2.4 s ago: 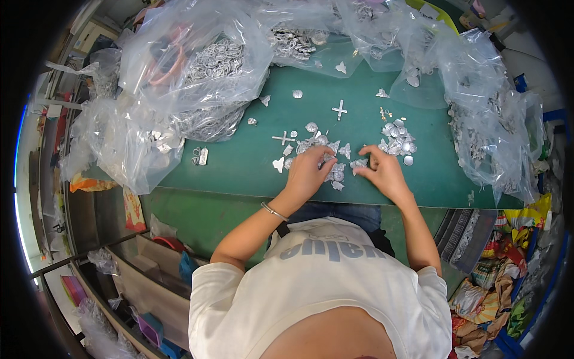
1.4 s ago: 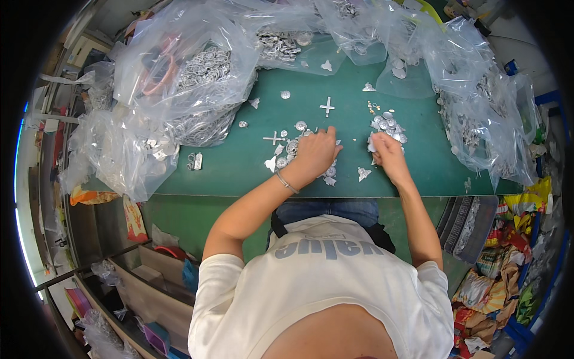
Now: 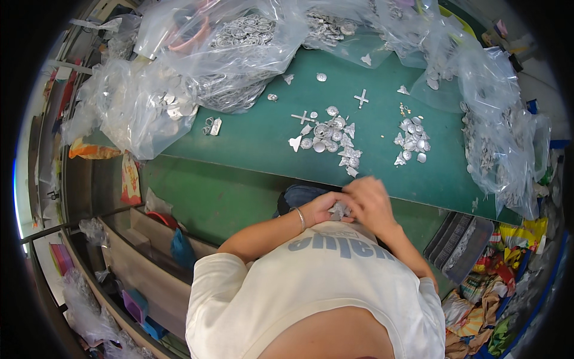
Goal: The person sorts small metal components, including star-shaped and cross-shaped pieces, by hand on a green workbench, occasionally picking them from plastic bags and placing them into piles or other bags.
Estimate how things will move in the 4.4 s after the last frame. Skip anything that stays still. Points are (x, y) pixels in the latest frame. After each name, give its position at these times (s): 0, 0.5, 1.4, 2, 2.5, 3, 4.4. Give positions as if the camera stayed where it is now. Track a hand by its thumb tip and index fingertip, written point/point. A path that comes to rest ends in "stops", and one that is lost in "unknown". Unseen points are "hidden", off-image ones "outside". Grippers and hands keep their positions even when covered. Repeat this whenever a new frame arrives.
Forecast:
left hand: (347, 194)/(356, 202) (343, 192)/(351, 199) (334, 181)/(348, 187) (336, 183)/(347, 188) (350, 202)/(355, 206) (350, 191)/(354, 207) (347, 189)/(361, 198)
right hand: (344, 203)/(350, 192) (363, 165)/(370, 150) (340, 214)/(337, 188) (343, 214)/(340, 192) (347, 141)/(344, 130) (363, 105)/(368, 93) (370, 105)/(369, 96)

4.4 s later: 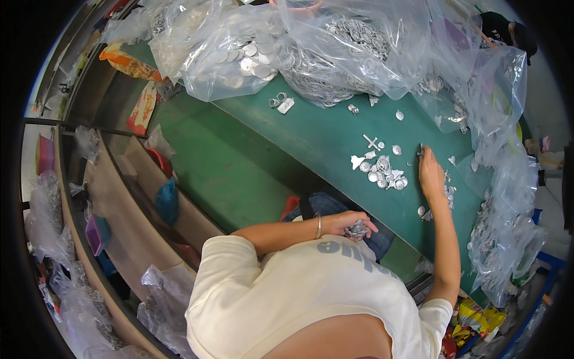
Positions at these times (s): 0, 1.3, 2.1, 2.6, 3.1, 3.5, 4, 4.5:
silver metal cross: (420, 152) (297, 106) stops
handful of flat silver metal pieces: (356, 230) (354, 229) (351, 231) (348, 228) (342, 221) (360, 182) (372, 168) (368, 161)
small pointed silver metal piece: (374, 100) (398, 108) hidden hidden hidden hidden hidden hidden
left hand: (368, 218)/(376, 232) (366, 221)/(372, 231) (368, 222)/(366, 232) (366, 219)/(364, 229) (355, 207)/(353, 217) (359, 155)/(368, 163) (352, 138)/(378, 129) (351, 134)/(376, 123)
right hand: (420, 157)/(423, 149) (403, 107)/(400, 101) (390, 171)/(396, 173) (395, 140)/(395, 131) (395, 178)/(389, 173) (391, 181)/(373, 167) (405, 160)/(390, 137) (374, 151)/(379, 143)

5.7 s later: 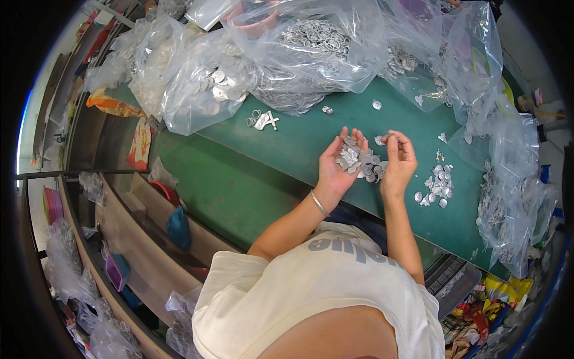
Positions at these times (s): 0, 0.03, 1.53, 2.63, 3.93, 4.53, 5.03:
handful of flat silver metal pieces: (351, 155) (348, 154) (365, 153) (388, 99) hidden hidden hidden
left hand: (338, 137)/(343, 127) (338, 136)/(342, 127) (344, 134)/(356, 117) (383, 82)/(401, 72) (381, 117)/(383, 108) (374, 125)/(372, 115) (353, 132)/(358, 132)
right hand: (390, 138)/(387, 133) (390, 139)/(387, 135) (385, 145)/(380, 126) (388, 168)/(387, 161) (393, 164)/(390, 157) (392, 170)/(397, 159) (401, 173)/(402, 167)

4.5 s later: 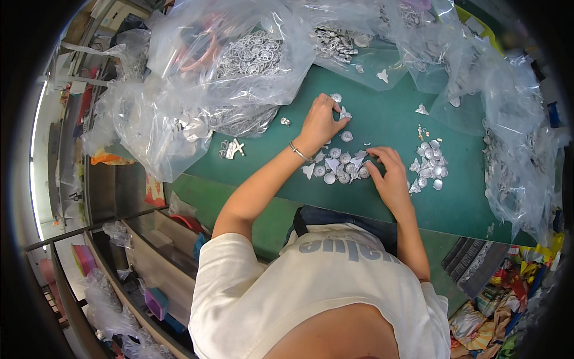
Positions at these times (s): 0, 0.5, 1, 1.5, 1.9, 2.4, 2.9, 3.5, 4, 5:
left hand: (344, 118)/(337, 109) (315, 137)/(321, 134) (335, 166)/(332, 154) (327, 149)/(319, 135) (317, 152)/(305, 139) (324, 156)/(316, 148) (315, 177)/(309, 161) (360, 167)/(362, 173) (405, 172)/(406, 159) (385, 175)/(385, 161)
right hand: (370, 163)/(371, 150) (382, 162)/(382, 156) (363, 165)/(365, 153) (364, 163)/(367, 151) (352, 158)/(351, 151) (344, 168)/(348, 157) (383, 146)/(378, 142) (419, 172)/(430, 164) (414, 168)/(425, 163) (431, 158)/(443, 160)

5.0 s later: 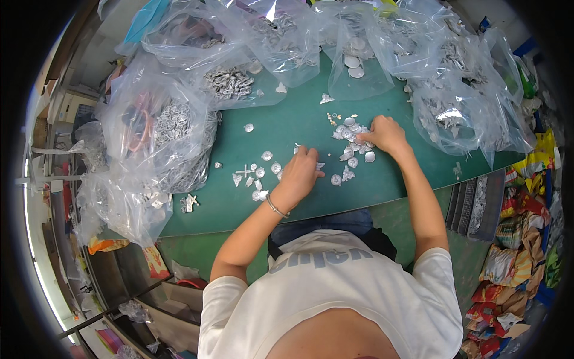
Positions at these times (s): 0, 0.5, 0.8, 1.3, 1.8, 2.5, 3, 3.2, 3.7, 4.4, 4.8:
small handful of flat silver metal pieces: hidden hidden (313, 159) hidden hidden hidden (325, 239) (315, 235) (328, 232) (313, 236) (271, 237)
left hand: (321, 173)/(314, 161) (319, 176)/(312, 162) (321, 163)/(320, 162) (349, 161)/(342, 150) (332, 157)/(327, 152) (331, 204)/(339, 204) (328, 206)/(342, 212) (326, 209)/(336, 215) (334, 222)/(348, 213) (317, 216)/(326, 222) (265, 217)/(273, 208)
right hand: (362, 136)/(376, 132) (375, 135)/(371, 137) (368, 135)/(372, 131) (362, 154)/(369, 139) (361, 152)/(368, 141) (361, 155)/(371, 150) (326, 247)/(316, 239) (333, 252)/(321, 245) (357, 175)/(356, 166) (328, 194)/(327, 191) (250, 183)/(240, 172)

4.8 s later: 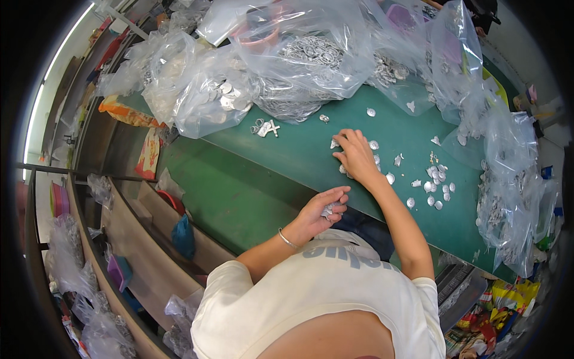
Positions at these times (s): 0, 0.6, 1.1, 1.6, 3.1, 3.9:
silver metal cross: (348, 142) (348, 142) (348, 142) (348, 142) (291, 131) (281, 133)
small handful of flat silver metal pieces: (328, 212) (332, 205) (353, 160) hidden hidden hidden
left hand: (339, 191)/(348, 189) (340, 186)/(349, 182) (362, 142)/(368, 144) outside (284, 138)/(284, 135) (333, 152)/(340, 153)
right hand: (337, 154)/(337, 139) (337, 145)/(342, 137) (376, 173)/(377, 170) (388, 199)/(386, 195) (379, 167)/(378, 161) (363, 163)/(362, 156)

